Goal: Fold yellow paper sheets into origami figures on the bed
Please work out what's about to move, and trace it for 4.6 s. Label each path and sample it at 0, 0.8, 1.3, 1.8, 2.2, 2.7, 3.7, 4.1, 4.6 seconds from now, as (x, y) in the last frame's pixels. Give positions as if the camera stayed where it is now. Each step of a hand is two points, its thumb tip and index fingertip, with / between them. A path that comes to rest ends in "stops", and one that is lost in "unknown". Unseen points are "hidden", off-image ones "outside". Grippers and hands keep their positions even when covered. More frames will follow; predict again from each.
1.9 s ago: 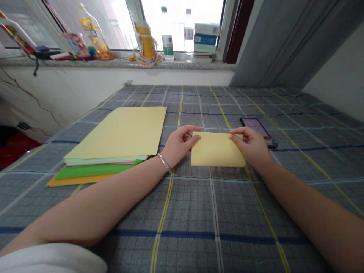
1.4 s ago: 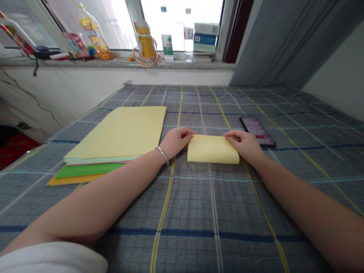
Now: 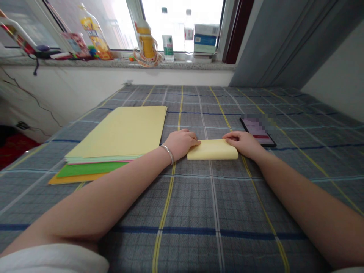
left hand: (194, 143)/(200, 144) (196, 143)/(200, 146) (206, 153)/(198, 147) (208, 162)/(210, 142) (204, 166)/(209, 143) (195, 167)/(201, 142) (200, 167)/(212, 154) (205, 161)/(206, 159) (210, 155)/(208, 154)
right hand: (226, 141)/(222, 140) (207, 155)/(208, 139) (206, 161)/(207, 139) (207, 165)/(208, 137) (213, 167)/(212, 137) (221, 167)/(218, 138) (220, 169)/(212, 148) (216, 160)/(215, 161) (217, 154)/(215, 156)

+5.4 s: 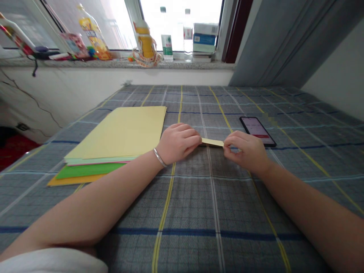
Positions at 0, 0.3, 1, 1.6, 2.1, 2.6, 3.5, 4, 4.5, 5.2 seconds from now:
small yellow paper sheet: (213, 143) (212, 138) (211, 143) (212, 142) (212, 142) (212, 142) (213, 147) (215, 142) (219, 147) (216, 152)
left hand: (201, 142)/(198, 143) (194, 135)/(194, 137) (206, 149)/(204, 149) (207, 149)/(203, 150) (201, 146)/(197, 147) (193, 143)/(190, 143) (196, 152)/(196, 139) (197, 142)/(194, 144) (200, 154)/(203, 156) (203, 160)/(204, 158)
right hand: (228, 146)/(225, 149) (232, 143)/(229, 146) (212, 151)/(216, 154) (216, 149)/(216, 153) (223, 147)/(224, 151) (226, 150)/(226, 154) (220, 156)/(219, 138) (228, 142)/(226, 129) (237, 141)/(233, 141) (232, 151)/(222, 138)

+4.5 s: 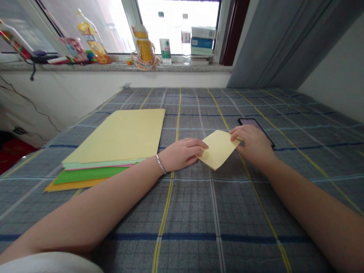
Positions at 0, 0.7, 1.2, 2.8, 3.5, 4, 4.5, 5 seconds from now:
small yellow paper sheet: (218, 149) (215, 154) (213, 150) (211, 152) (208, 149) stops
left hand: (199, 156)/(202, 158) (202, 162)/(203, 160) (194, 146)/(195, 143) (200, 159)/(209, 155) (202, 162)/(211, 147) (206, 168)/(212, 148) (207, 168)/(212, 148) (203, 169)/(210, 148)
right hand: (236, 142)/(232, 143) (232, 153)/(221, 140) (232, 151)/(229, 121) (225, 163)/(221, 165) (217, 153)/(223, 158) stops

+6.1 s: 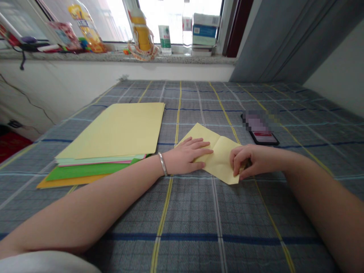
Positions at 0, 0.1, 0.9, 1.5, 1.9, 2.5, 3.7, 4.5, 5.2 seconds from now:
small yellow paper sheet: (215, 153) (215, 152) (210, 145) stops
left hand: (205, 167)/(213, 153) (207, 168)/(214, 153) (210, 160)/(210, 155) (209, 161)/(215, 154) (207, 157)/(213, 152) (209, 161)/(214, 153) (210, 165)/(211, 152) (210, 155)/(212, 146) (208, 164)/(212, 146)
right hand: (238, 179)/(237, 178) (236, 177)/(239, 177) (220, 145)/(224, 149) (220, 146)/(223, 148) (218, 147)/(221, 148) (218, 146)/(221, 147) (218, 148)/(219, 148) (215, 150)/(221, 149) (216, 152)/(222, 149)

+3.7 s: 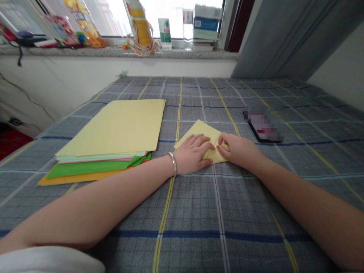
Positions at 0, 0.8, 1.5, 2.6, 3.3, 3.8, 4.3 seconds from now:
left hand: (211, 162)/(213, 149) (212, 153)/(213, 143) (210, 161)/(214, 143) (212, 157)/(220, 155) (215, 157)/(218, 154) (218, 162)/(216, 153) (215, 163)/(220, 152)
right hand: (219, 146)/(221, 145) (217, 148)/(223, 146) (218, 149)/(224, 146) (222, 144)/(221, 145) (223, 145)/(222, 146) (217, 162)/(221, 146) (224, 161)/(233, 153)

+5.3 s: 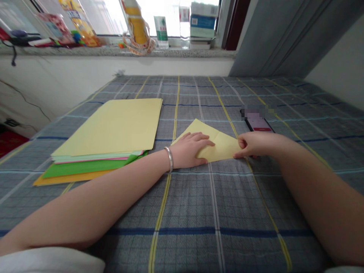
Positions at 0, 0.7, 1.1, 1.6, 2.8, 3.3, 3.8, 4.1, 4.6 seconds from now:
small yellow paper sheet: (213, 144) (213, 144) (212, 144) (209, 139) (210, 130) (208, 131) (208, 131) (209, 132) (208, 127)
left hand: (206, 162)/(214, 146) (198, 163)/(209, 144) (194, 164)/(213, 141) (204, 165)/(210, 154) (204, 136)/(208, 136) (210, 145)/(206, 146) (210, 145)/(206, 148) (208, 142)/(204, 145) (197, 133)/(196, 136)
right hand: (235, 158)/(244, 152) (244, 157)/(250, 154) (241, 156)/(232, 153) (221, 153)/(218, 156) (222, 137)/(218, 138) (213, 144)/(212, 147) (214, 146)/(213, 150) (221, 143)/(219, 146) (238, 133)/(237, 136)

